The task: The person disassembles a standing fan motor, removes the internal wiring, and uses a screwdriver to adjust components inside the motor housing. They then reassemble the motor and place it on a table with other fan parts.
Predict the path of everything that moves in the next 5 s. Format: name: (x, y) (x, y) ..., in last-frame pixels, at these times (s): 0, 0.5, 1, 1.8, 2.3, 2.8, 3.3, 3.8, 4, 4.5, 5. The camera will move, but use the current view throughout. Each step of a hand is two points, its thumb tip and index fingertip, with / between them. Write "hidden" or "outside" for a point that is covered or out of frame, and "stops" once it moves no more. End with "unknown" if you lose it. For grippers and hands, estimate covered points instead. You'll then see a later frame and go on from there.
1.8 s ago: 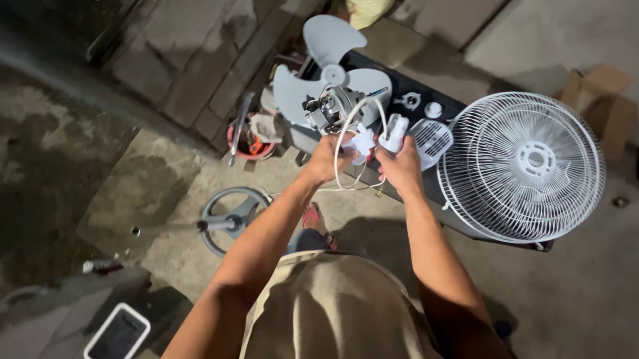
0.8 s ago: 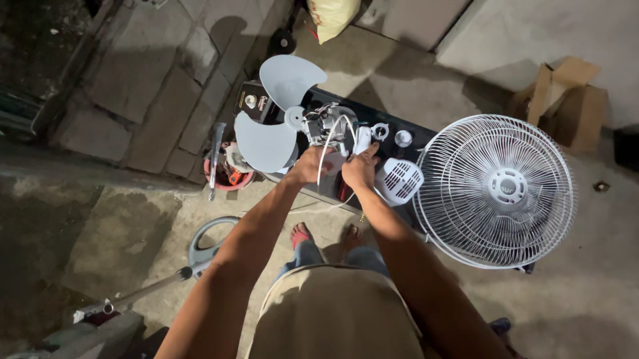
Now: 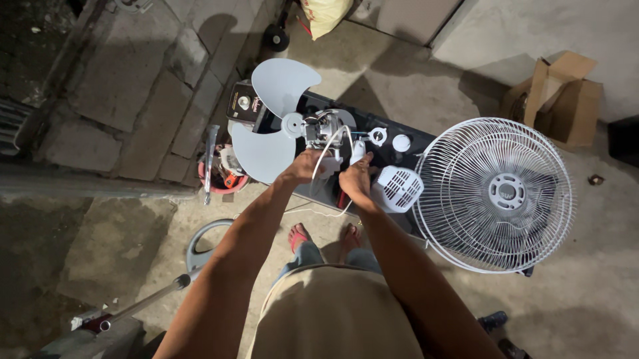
white plastic fan neck sleeve: (357, 151) (359, 150) (361, 157) (364, 162) (358, 140) stops
white power cord: (334, 212) (334, 214) (329, 212) (324, 210) (324, 210) (323, 207) (339, 222) (325, 229) (310, 229) (289, 221) (323, 201)
left hand: (323, 172)/(329, 158) (321, 170)/(326, 158) (322, 162)/(324, 162) (296, 157)/(299, 150) (313, 221)/(313, 222) (324, 225)/(313, 209) (332, 233)/(330, 234) (343, 235)/(350, 239) (326, 236)/(332, 237) (302, 228)/(305, 229) (315, 214)/(312, 212)
right hand: (347, 173)/(365, 159) (346, 169)/(369, 150) (346, 173)/(364, 157) (344, 196)/(354, 170) (326, 226)/(334, 232) (329, 208)/(328, 212) (343, 203)/(344, 213) (354, 242)/(354, 239) (362, 234)/(363, 231) (362, 226)/(361, 219) (341, 234)/(339, 227)

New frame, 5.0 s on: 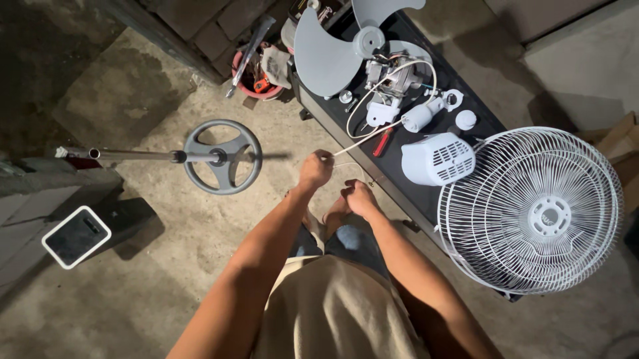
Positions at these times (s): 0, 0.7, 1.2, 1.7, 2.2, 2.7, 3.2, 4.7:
white power cord: (344, 152) (355, 164) (335, 137) stops
fan stand with metal pole and round gray base: (179, 157) (179, 157) (179, 157) (179, 157) (179, 157) (179, 157) (172, 139) (83, 143)
left hand: (331, 159)/(329, 157) (332, 163)/(332, 162) (266, 181)/(267, 182) (206, 185)/(210, 186) (136, 175)/(139, 173) (92, 168)/(98, 164) (86, 167)/(91, 163) (81, 155)/(68, 142)
right hand: (345, 191)/(346, 183) (386, 161)/(389, 162) (367, 155)/(368, 157) (269, 155)/(275, 153) (164, 153)/(171, 150) (113, 131)/(111, 105) (118, 122)/(119, 113) outside

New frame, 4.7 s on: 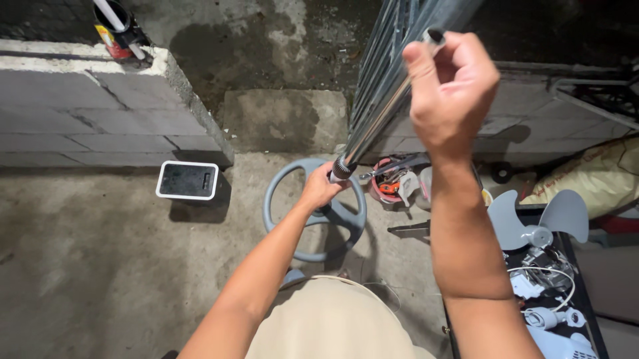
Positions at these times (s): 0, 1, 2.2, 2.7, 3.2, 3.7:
fan stand with metal pole and round gray base: (341, 170) (363, 138) (372, 141) (372, 136) (367, 145) (367, 150)
left hand: (351, 184)/(344, 167) (375, 156)/(368, 132) (392, 166)/(392, 161) (384, 156)/(382, 151) (385, 164)/(390, 158) (386, 166)/(384, 157)
right hand: (411, 44)/(423, 52) (347, 131)/(368, 118) (365, 154)/(363, 119) (360, 137)/(389, 131) (385, 157)/(377, 113) (365, 160)/(377, 126)

